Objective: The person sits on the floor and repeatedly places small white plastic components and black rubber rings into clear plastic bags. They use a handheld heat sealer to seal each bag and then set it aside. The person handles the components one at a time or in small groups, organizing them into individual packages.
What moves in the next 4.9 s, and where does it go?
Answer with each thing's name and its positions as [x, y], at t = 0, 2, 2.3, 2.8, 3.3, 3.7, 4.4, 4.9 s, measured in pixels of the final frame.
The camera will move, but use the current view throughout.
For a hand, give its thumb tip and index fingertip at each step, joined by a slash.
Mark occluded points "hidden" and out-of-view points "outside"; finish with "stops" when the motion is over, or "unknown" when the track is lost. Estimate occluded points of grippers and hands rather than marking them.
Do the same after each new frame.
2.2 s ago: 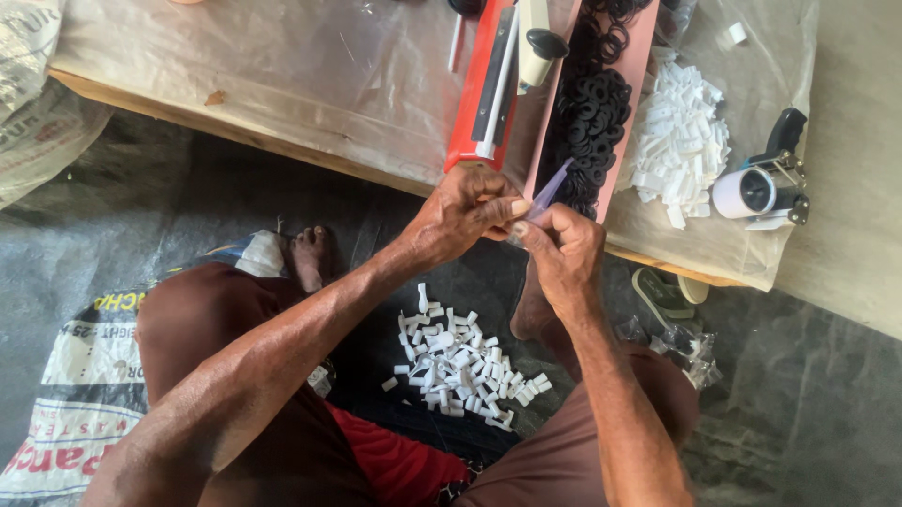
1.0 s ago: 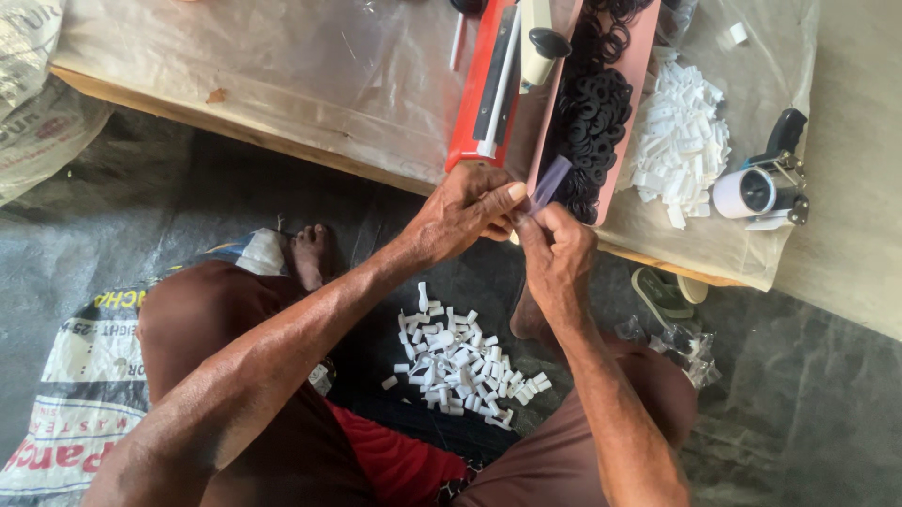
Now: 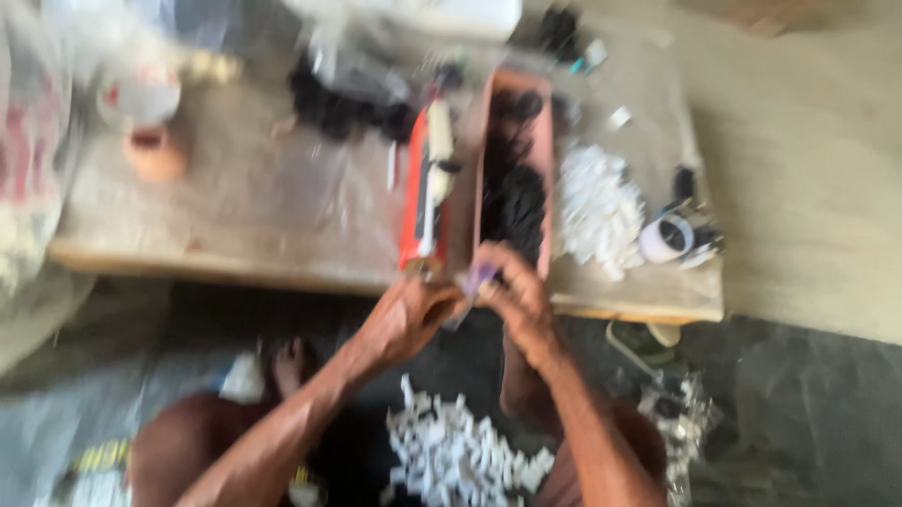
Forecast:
small clear plastic bag: [475, 284] hidden [479, 335] [474, 337] [467, 330] [467, 331] [459, 324] [455, 313]
left hand: [455, 309]/[458, 301] [464, 299]/[466, 289] [439, 330]/[448, 319] [459, 327]/[453, 321] [460, 319]/[455, 315] [454, 319]/[452, 314] [455, 327]/[449, 313] [437, 306]/[443, 296]
right hand: [485, 285]/[482, 260] [449, 300]/[441, 303] [493, 302]/[488, 305] [482, 298]/[477, 307] [482, 287]/[472, 306] [479, 299]/[475, 303] [468, 307]/[480, 310] [477, 314]/[472, 301]

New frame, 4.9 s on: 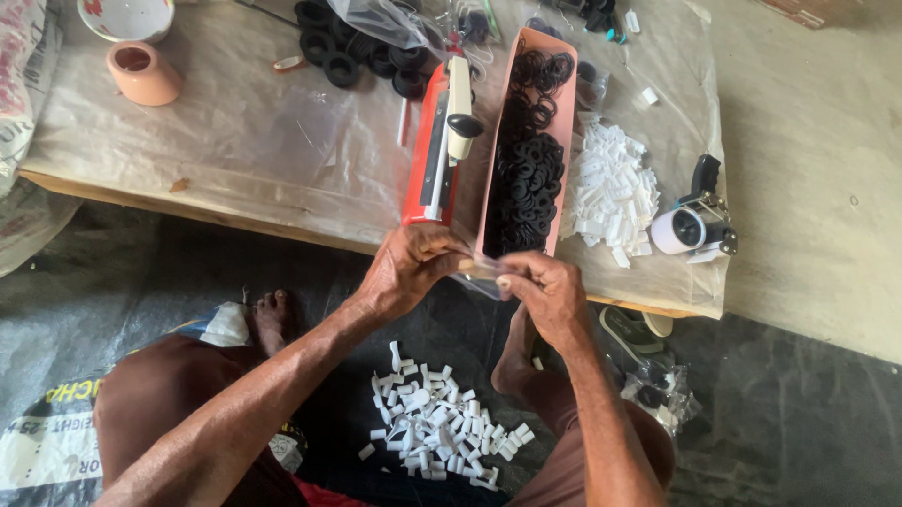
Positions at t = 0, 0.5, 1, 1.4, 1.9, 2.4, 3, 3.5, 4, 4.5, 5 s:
small clear plastic bag: [481, 275] [475, 282] [464, 298] [481, 276] [476, 280] [474, 276] [470, 273] stops
right hand: [502, 278]/[497, 265] [479, 298]/[486, 290] [482, 301]/[478, 300] [485, 296]/[483, 287] [475, 294]/[487, 287] [496, 298]/[494, 295] [480, 300]/[497, 302] [478, 295]/[479, 294] [492, 296]/[489, 290] [483, 299]/[494, 299] [482, 291]/[484, 291]

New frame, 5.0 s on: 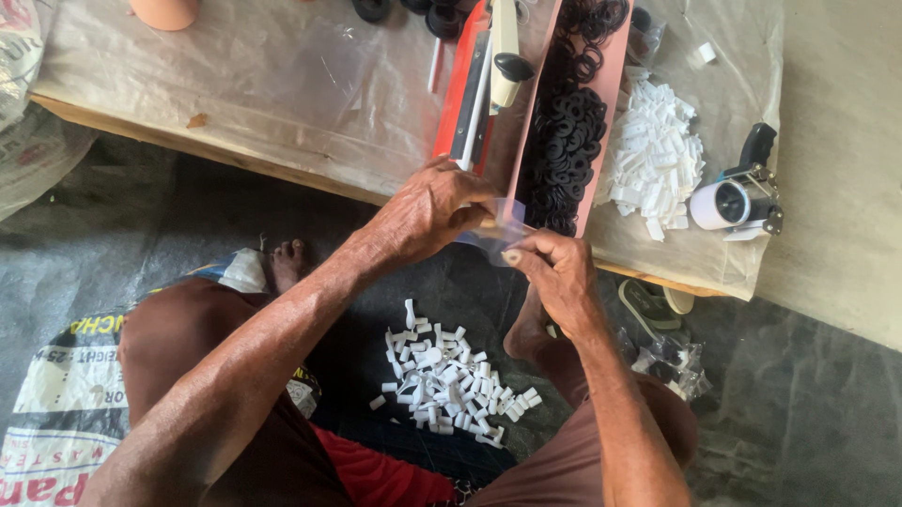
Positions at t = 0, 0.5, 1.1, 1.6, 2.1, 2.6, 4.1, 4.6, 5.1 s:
small clear plastic bag: [496, 232] [492, 235] [491, 231] [477, 262] [503, 225] [466, 248] [508, 214] [510, 190] [487, 276]
left hand: [491, 221]/[496, 209] [489, 222]/[495, 208] [489, 216]/[495, 197] [497, 218]/[487, 228] [490, 236]/[497, 213] [488, 217]/[490, 207] [492, 208]/[482, 171] [508, 221]/[485, 214] [453, 288]/[460, 285]
right hand: [509, 256]/[511, 256] [514, 261]/[515, 256] [505, 250]/[523, 261] [532, 240]/[539, 214] [529, 238]/[528, 235] [508, 265]/[502, 259] [516, 246]/[525, 254] [494, 232]/[503, 228] [492, 281]/[512, 249]

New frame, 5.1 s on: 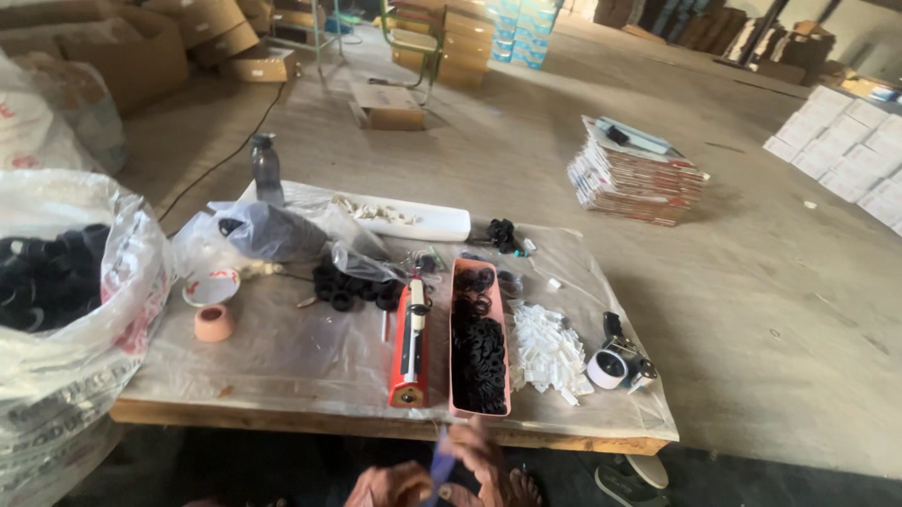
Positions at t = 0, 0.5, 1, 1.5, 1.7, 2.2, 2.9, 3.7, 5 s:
small clear plastic bag: [441, 465] outside [431, 503] [427, 503] [430, 501] [431, 494] [418, 475] [411, 463] [408, 491]
left hand: [418, 487]/[423, 482] [406, 505]/outside outside [420, 494]/[407, 503] [410, 501]/[417, 496] [420, 503]/[414, 501] [423, 498]/[406, 503] [417, 494]/[412, 473] [395, 499]/[402, 489]
right hand: [445, 466]/[453, 435] [440, 506]/[444, 501] [435, 489]/[440, 480] [436, 482]/[440, 488] [436, 481]/[442, 483] [435, 479]/[440, 478] [428, 482]/[429, 483] [430, 483]/[430, 482] outside/[417, 462]

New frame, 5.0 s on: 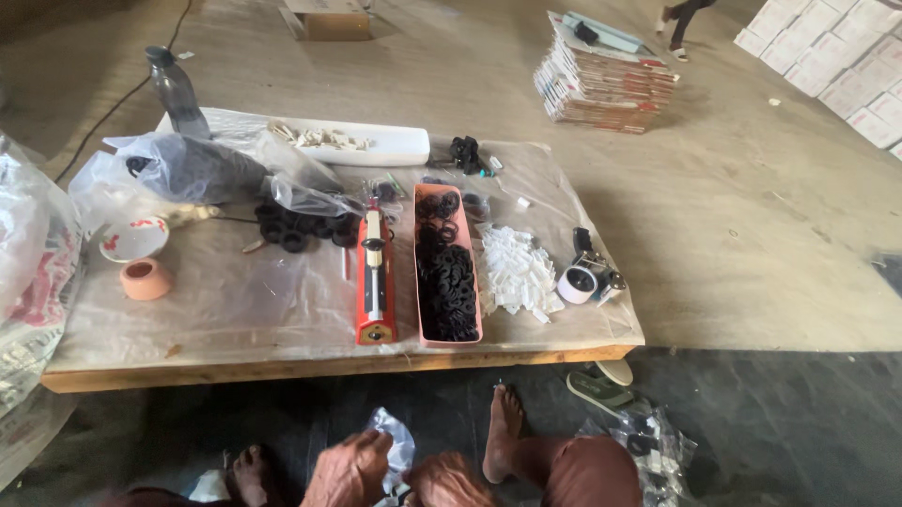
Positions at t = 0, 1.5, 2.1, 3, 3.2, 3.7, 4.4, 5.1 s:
small clear plastic bag: [393, 445] [404, 412] [404, 446] [420, 399] [431, 404] [442, 409] [443, 411] [438, 402]
left hand: [380, 454]/[387, 444] [385, 452]/[391, 431] [376, 454]/[386, 438] [395, 397]/[415, 386] [414, 389]/[426, 390] [433, 400]/[436, 400] [430, 404]/[433, 404] [428, 398]/[427, 407]
right hand: [409, 459]/[400, 415] [418, 459]/[413, 446] [422, 482]/[413, 474] [492, 328]/[488, 315] [473, 306]/[470, 299] [454, 326]/[455, 321] [507, 270]/[514, 268] [466, 277]/[460, 270]

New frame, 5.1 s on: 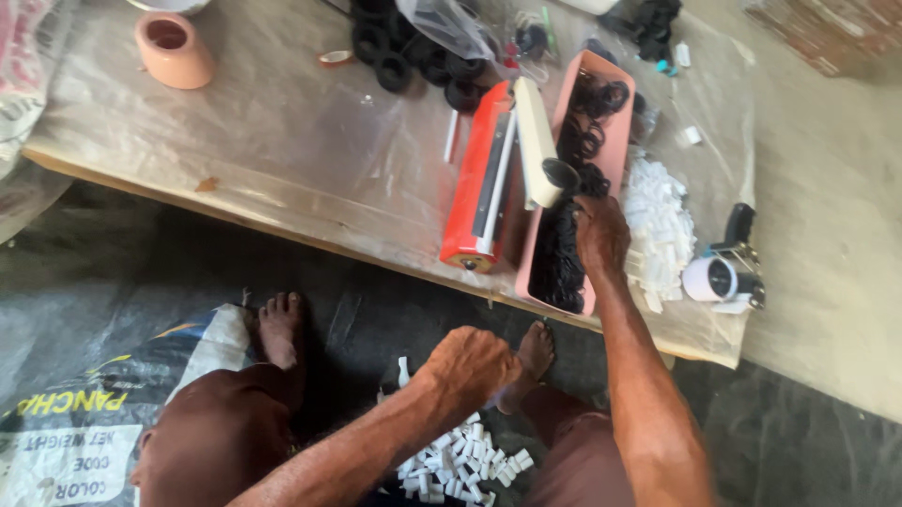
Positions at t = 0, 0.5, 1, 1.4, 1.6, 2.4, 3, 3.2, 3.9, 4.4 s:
small clear plastic bag: [505, 387] [507, 372] [509, 357] [480, 330] [483, 331] [500, 340] [468, 397] [455, 417] [448, 430] [459, 439]
bunch of black rubber rings: hidden hidden hidden hidden hidden [656, 173] [506, 448] [500, 482] [471, 469] hidden
left hand: [494, 376]/[487, 383] [489, 379]/[486, 381] [481, 368]/[486, 371] [462, 350]/[463, 349] [461, 348]/[462, 346] [477, 343]/[484, 333] [464, 419]/[458, 412] [432, 442]/[439, 428] [426, 458]/[437, 437] [438, 443]/[447, 435]
right hand: [583, 213]/[581, 200] [609, 201]/[602, 203] [630, 148]/[625, 152] [611, 128]/[610, 133] [608, 125]/[608, 130] [673, 154]/[669, 166] [538, 410]/[505, 424] [529, 445]/[496, 459] [507, 443]/[471, 453] [472, 464]/[462, 450]

